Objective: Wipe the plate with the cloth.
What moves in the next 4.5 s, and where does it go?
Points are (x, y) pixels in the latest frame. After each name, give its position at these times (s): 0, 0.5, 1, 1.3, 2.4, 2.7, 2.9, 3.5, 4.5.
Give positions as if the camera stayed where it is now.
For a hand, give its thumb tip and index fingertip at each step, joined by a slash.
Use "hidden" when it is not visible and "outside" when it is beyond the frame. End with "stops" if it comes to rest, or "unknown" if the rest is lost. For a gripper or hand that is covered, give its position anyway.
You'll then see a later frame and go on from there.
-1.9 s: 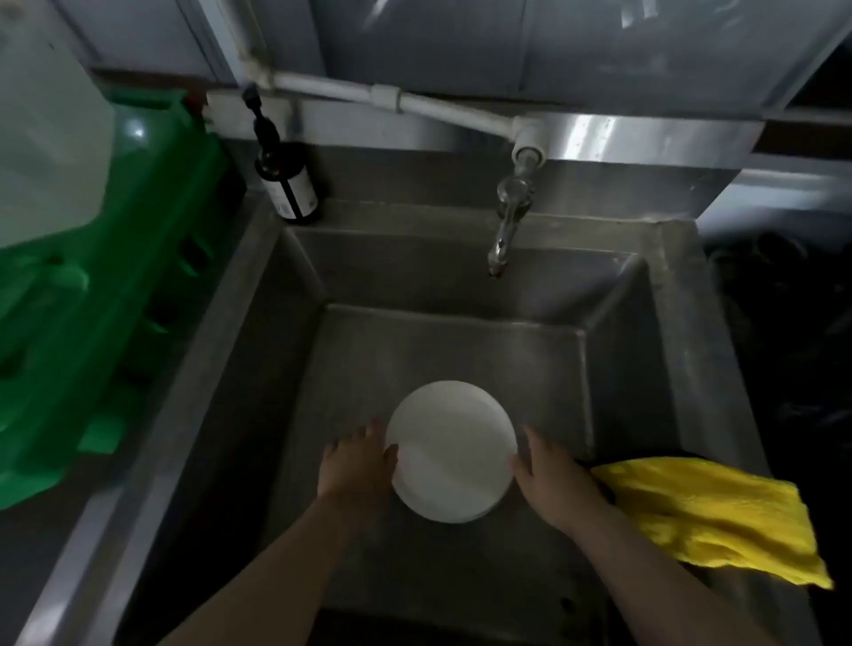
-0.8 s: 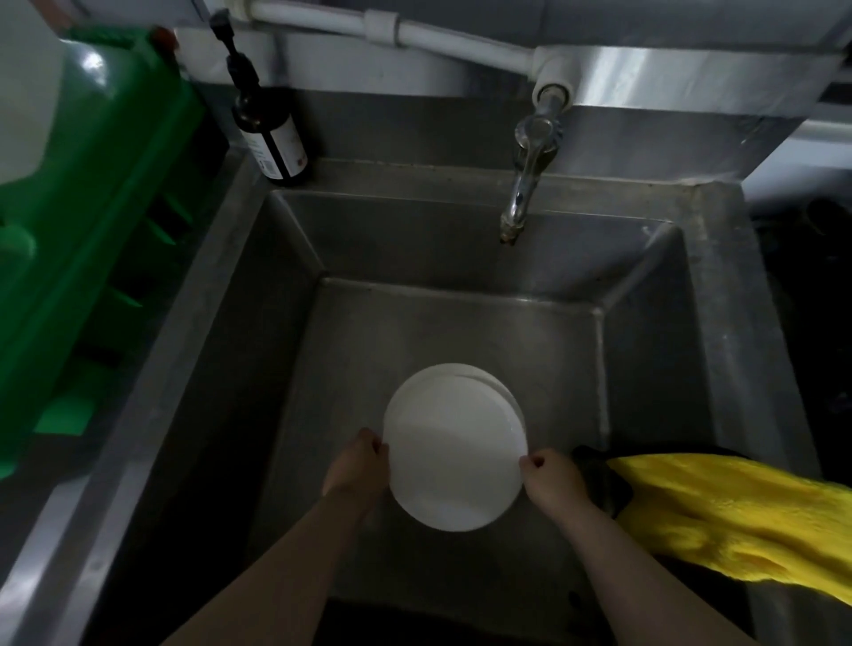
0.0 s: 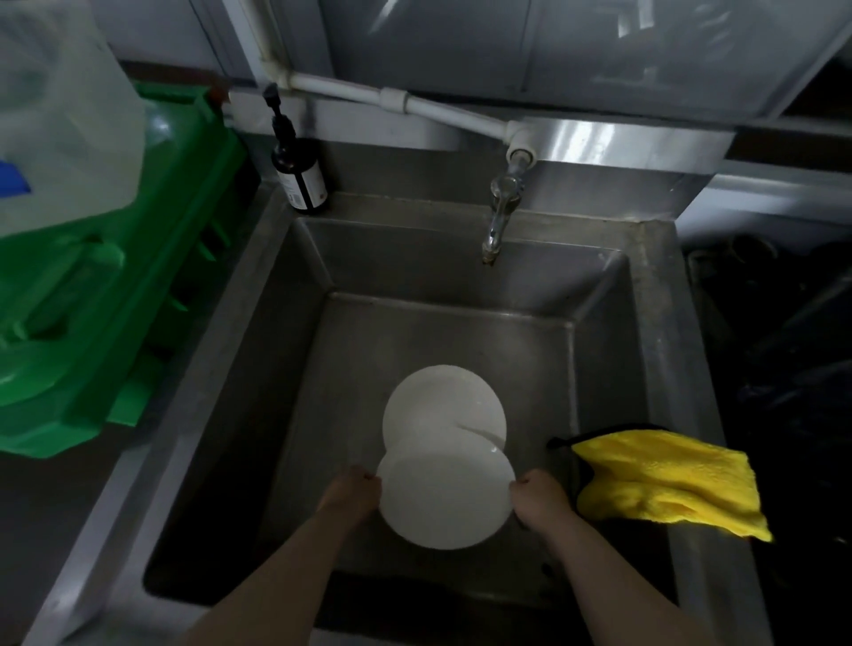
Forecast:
white round plate: (446, 491) (443, 500) (450, 498) (458, 514) (382, 465) (380, 473) (392, 472) (487, 472) (564, 505)
yellow cloth with black trim: (666, 482) (666, 482) (666, 482) (666, 482) (688, 486) (676, 495) (648, 493) (623, 528) (591, 372)
left hand: (376, 480)/(375, 492) (362, 486)/(363, 507) (370, 480)/(386, 486) (380, 500)/(391, 464) (333, 516)/(318, 437) (347, 531)/(320, 438) (353, 556)/(332, 435) (415, 530)/(405, 412) (460, 548)/(473, 399)
right hand: (510, 490)/(507, 502) (524, 487)/(521, 497) (542, 500)/(527, 509) (540, 495)/(526, 480) (613, 494)/(605, 464) (624, 495)/(606, 473) (606, 481)/(598, 456) (624, 481)/(618, 411) (581, 364)/(589, 263)

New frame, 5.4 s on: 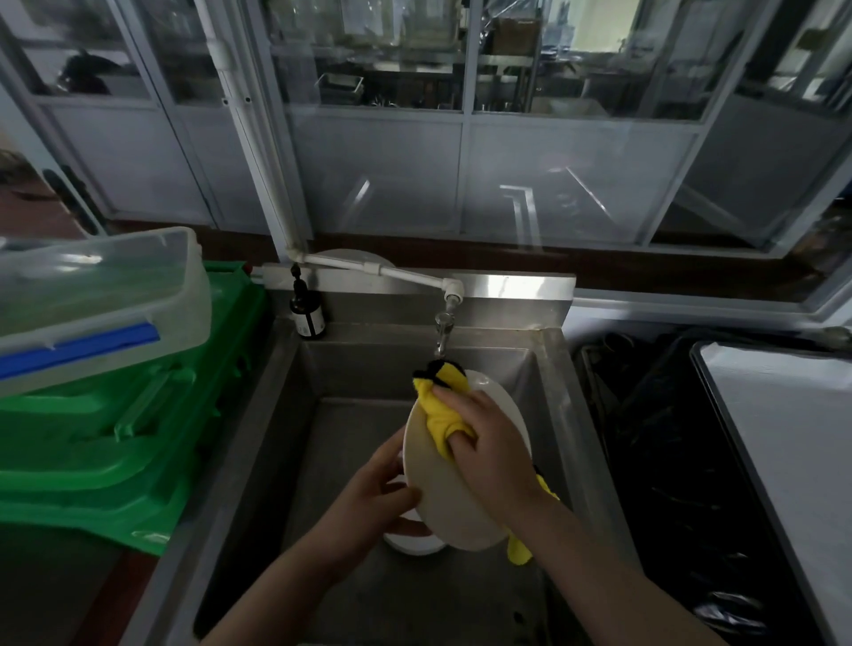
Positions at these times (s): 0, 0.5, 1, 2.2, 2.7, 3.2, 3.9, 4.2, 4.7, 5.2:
white round plate: (466, 461) (464, 455) (451, 458) (470, 441) (480, 440) (458, 424) (461, 433) (462, 434) (457, 434) (449, 434)
yellow cloth with black trim: (450, 420) (506, 478) (503, 501) (442, 458) (465, 468) (516, 469) (501, 496) (476, 501) (460, 503) (466, 503)
left hand: (420, 497)/(427, 428) (432, 489)/(424, 420) (415, 497)/(409, 423) (429, 475)/(435, 405) (436, 473)/(444, 411) (411, 460)/(415, 397) (422, 469)/(423, 404) (426, 465)/(425, 403) (422, 460)/(421, 405) (412, 460)/(409, 413)
right hand: (452, 425)/(435, 380) (494, 407)/(493, 372) (506, 452)/(507, 431) (434, 445)/(420, 407) (455, 453)/(437, 423) (508, 429)/(492, 395) (502, 460)/(488, 425) (468, 465)/(452, 433) (440, 470)/(418, 440) (451, 485)/(431, 458)

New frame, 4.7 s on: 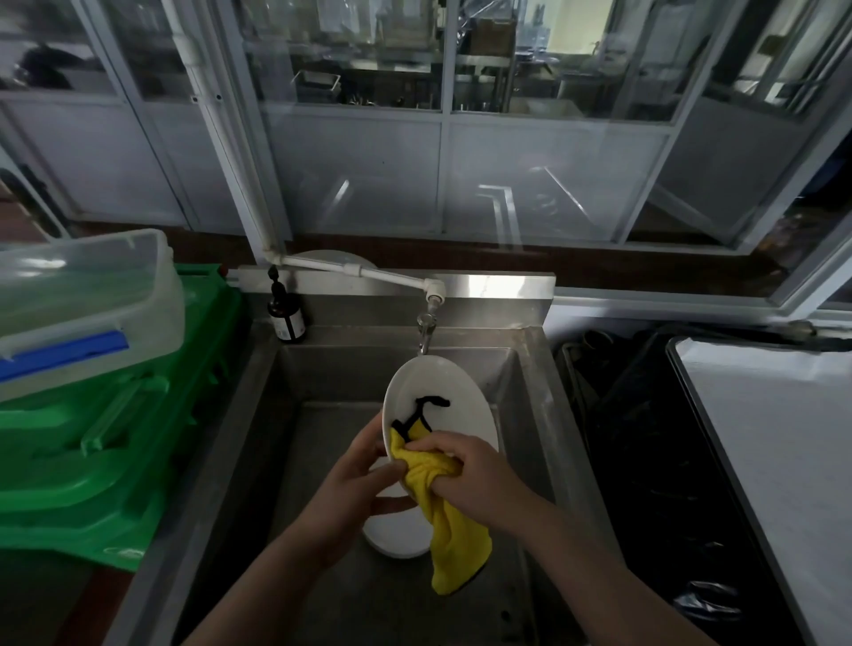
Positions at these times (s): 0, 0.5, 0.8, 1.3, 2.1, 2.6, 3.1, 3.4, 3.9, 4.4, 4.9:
white round plate: (441, 437) (433, 437) (430, 437) (429, 431) (408, 403) (414, 407) (410, 411) (402, 417) (407, 433) (433, 457) (433, 455)
yellow cloth with black trim: (445, 506) (450, 503) (468, 490) (505, 458) (455, 491) (412, 509) (406, 481) (440, 513) (485, 479) (522, 523) (588, 532)
left hand: (405, 465)/(404, 408) (396, 465)/(392, 416) (389, 464)/(390, 421) (385, 455)/(384, 412) (386, 441)/(373, 397) (399, 443)/(381, 398) (382, 445)/(370, 406) (365, 443)/(359, 407) (354, 442)/(366, 414) (382, 465)/(394, 428) (388, 467)/(376, 435)
right hand: (424, 474)/(401, 445) (436, 488)/(415, 462) (475, 487)/(441, 461) (508, 446)/(485, 411) (457, 466)/(442, 434) (403, 475)/(402, 444) (403, 497)/(411, 463) (446, 499)/(446, 468) (488, 481)/(478, 439) (516, 500)/(510, 462) (594, 493)/(611, 467)

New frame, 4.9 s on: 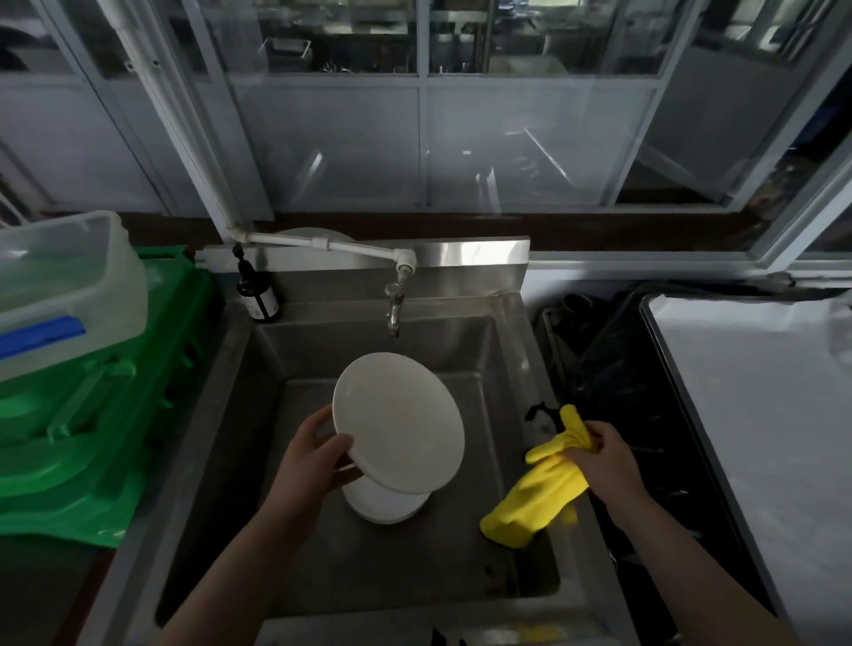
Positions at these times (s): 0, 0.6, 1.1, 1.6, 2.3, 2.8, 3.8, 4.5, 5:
white round plate: (398, 422) (421, 435) (419, 430) (408, 433) (404, 433) (410, 427) (419, 426) (414, 440) (396, 449)
left hand: (352, 436)/(341, 405) (372, 441)/(366, 413) (361, 436)/(362, 411) (340, 438)/(346, 411) (332, 440)/(348, 412) (323, 417)/(336, 399) (342, 433)/(351, 418) (364, 439)/(359, 411) (350, 448)/(346, 426)
right hand: (562, 450)/(580, 424) (593, 457)/(604, 442) (526, 428)/(522, 421) (480, 424)/(479, 430) (475, 442)/(477, 457) (488, 428)/(476, 443) (494, 420)/(490, 402) (484, 436)/(480, 423) (527, 509)/(510, 498)

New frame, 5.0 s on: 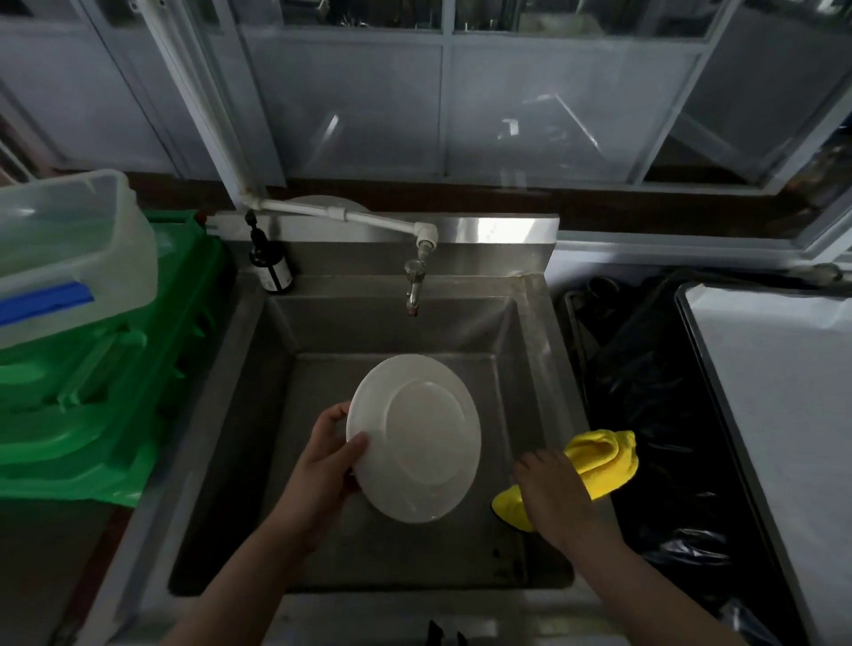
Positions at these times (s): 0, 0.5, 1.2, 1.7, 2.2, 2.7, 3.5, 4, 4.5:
white round plate: (414, 438) (397, 444) (391, 451) (391, 436) (406, 426) (421, 428) (425, 447) (422, 449) (412, 443)
yellow cloth with black trim: (579, 476) (579, 476) (570, 468) (545, 465) (512, 429) (513, 432) (427, 430) (474, 462) (461, 496)
left hand: (366, 435)/(363, 411) (346, 441)/(344, 419) (346, 444)/(343, 422) (344, 430)/(342, 409) (351, 412)/(357, 393) (384, 407)/(395, 386) (389, 426)/(398, 398) (378, 437)/(386, 407) (371, 437)/(378, 402)
right hand: (544, 502)/(527, 489) (534, 509)/(545, 492) (535, 503)/(533, 488) (519, 479)/(512, 460) (503, 417)/(500, 399) (486, 387)/(483, 371) (394, 431)/(381, 405) (456, 380)/(458, 371) (474, 417)/(477, 420)

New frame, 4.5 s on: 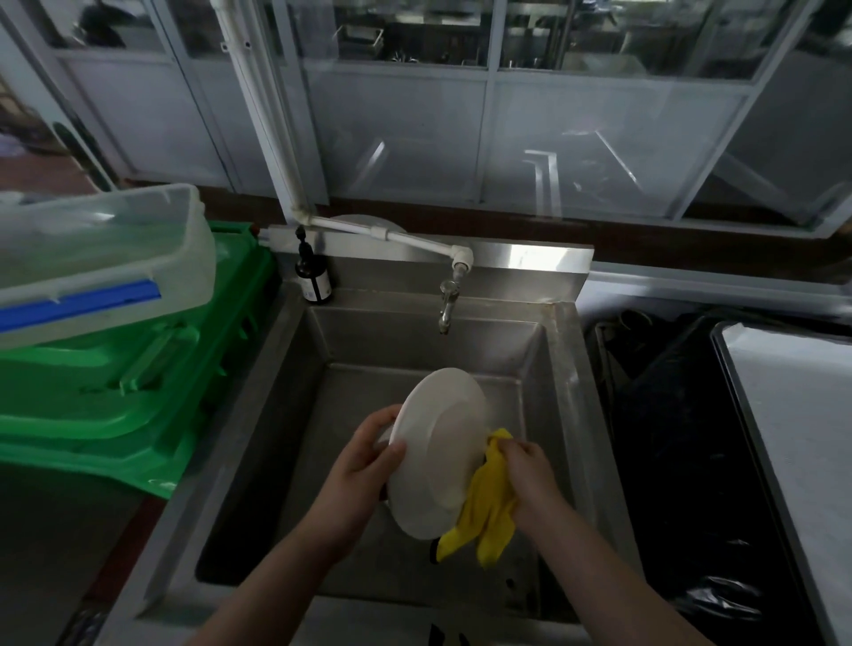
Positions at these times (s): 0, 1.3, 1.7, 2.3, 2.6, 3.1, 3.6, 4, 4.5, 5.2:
white round plate: (439, 453) (425, 439) (428, 429) (431, 425) (432, 420) (430, 423) (423, 420) (428, 414) (427, 413) (423, 405)
yellow cloth with black trim: (486, 503) (419, 420) (475, 443) (490, 492) (488, 433) (454, 420) (410, 419) (422, 458) (478, 428) (496, 457)
left hand: (401, 442)/(408, 411) (385, 408)/(397, 384) (380, 407)/(391, 378) (382, 410)/(390, 381) (390, 408)/(398, 380) (395, 411)/(399, 385) (382, 406)/(384, 385) (368, 406)/(376, 388) (368, 400)/(379, 377) (363, 398)/(372, 373)
right hand: (498, 437)/(501, 440) (409, 431)/(406, 412) (464, 394)/(468, 385) (503, 419)/(503, 420) (490, 404)/(492, 399) (442, 408)/(443, 408) (394, 444)/(394, 434) (415, 424)/(416, 413) (473, 395)/(476, 386) (505, 397)/(508, 392)

